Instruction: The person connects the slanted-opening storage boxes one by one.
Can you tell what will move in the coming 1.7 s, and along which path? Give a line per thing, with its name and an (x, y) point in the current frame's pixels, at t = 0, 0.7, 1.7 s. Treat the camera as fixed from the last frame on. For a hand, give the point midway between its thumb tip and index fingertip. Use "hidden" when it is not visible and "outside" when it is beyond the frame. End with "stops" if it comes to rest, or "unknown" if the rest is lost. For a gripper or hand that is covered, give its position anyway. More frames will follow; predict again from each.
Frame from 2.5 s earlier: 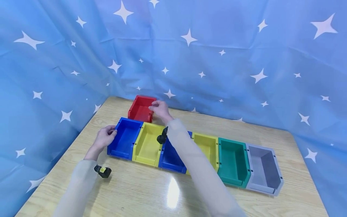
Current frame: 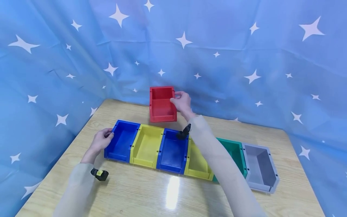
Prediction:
red storage box: (163, 104) (187, 105) (227, 119)
right hand: (177, 96) (203, 97) (246, 111)

